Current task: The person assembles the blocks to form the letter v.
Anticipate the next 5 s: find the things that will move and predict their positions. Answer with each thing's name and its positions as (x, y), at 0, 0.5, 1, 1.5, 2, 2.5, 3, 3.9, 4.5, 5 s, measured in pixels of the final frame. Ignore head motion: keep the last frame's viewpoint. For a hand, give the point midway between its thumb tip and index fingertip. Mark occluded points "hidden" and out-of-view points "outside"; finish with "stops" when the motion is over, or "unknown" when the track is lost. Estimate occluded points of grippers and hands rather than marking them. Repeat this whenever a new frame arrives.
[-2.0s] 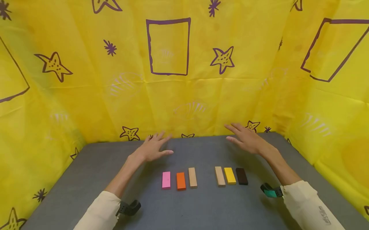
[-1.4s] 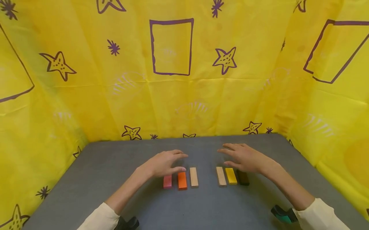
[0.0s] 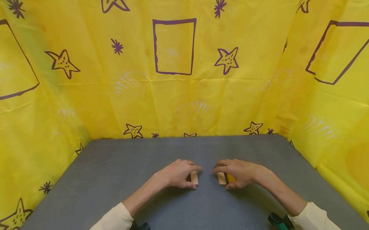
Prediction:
plain wooden block: (221, 178) (220, 177) (215, 176) (212, 178) stops
left hand: (198, 180) (198, 179) (199, 179) (202, 181) (202, 183) (201, 184) (203, 182) (204, 180) stops
right hand: (217, 183) (216, 181) (210, 181) (207, 182) (208, 186) (208, 186) (207, 185) (207, 182) stops

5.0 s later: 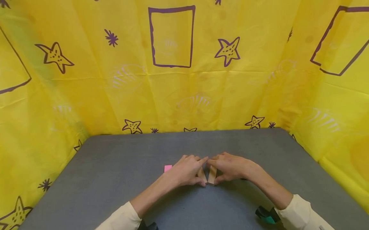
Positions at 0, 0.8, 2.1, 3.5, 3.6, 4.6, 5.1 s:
left hand: (205, 173) (204, 172) (204, 174) (203, 193) (203, 194) unknown
right hand: (211, 178) (210, 178) (211, 181) (222, 166) (224, 167) (228, 172) (229, 176)

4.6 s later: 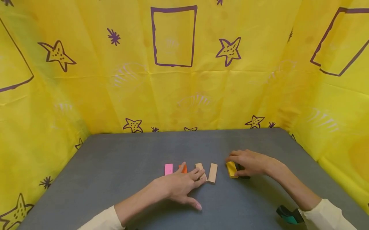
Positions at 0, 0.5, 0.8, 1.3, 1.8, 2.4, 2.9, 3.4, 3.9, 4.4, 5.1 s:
yellow block: (232, 169) (232, 170) (232, 170) (230, 166) (223, 157) (216, 156) stops
right hand: (228, 171) (229, 175) (228, 175) (228, 169) (220, 160) (213, 160) (214, 158) (214, 162) stops

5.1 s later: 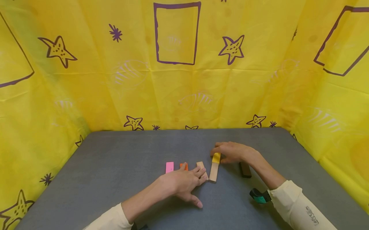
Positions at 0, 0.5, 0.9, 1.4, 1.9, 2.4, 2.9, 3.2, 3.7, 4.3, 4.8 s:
dark brown block: (245, 169) (245, 169) (245, 169) (245, 169) (245, 169) (245, 170) (245, 168) (245, 164) (239, 155) (226, 147) (221, 144)
right hand: (215, 161) (215, 161) (221, 158) (231, 162) (239, 173) (240, 174) (240, 171) (239, 167) (233, 158) (222, 149) (216, 145)

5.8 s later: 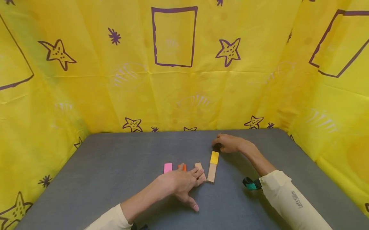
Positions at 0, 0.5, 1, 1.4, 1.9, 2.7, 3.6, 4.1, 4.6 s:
right hand: (216, 149) (215, 150) (216, 150) (214, 152) (214, 151) (224, 157) (221, 160) stops

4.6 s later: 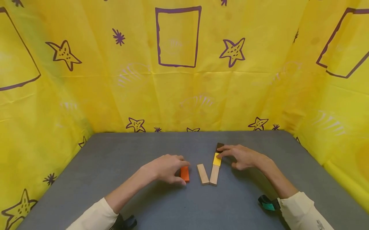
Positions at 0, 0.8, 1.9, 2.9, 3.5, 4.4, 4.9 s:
orange block: (185, 174) (186, 174) (197, 154) (199, 157) stops
left hand: (186, 177) (187, 179) (197, 159) (199, 159) (199, 160) (199, 161) (195, 157)

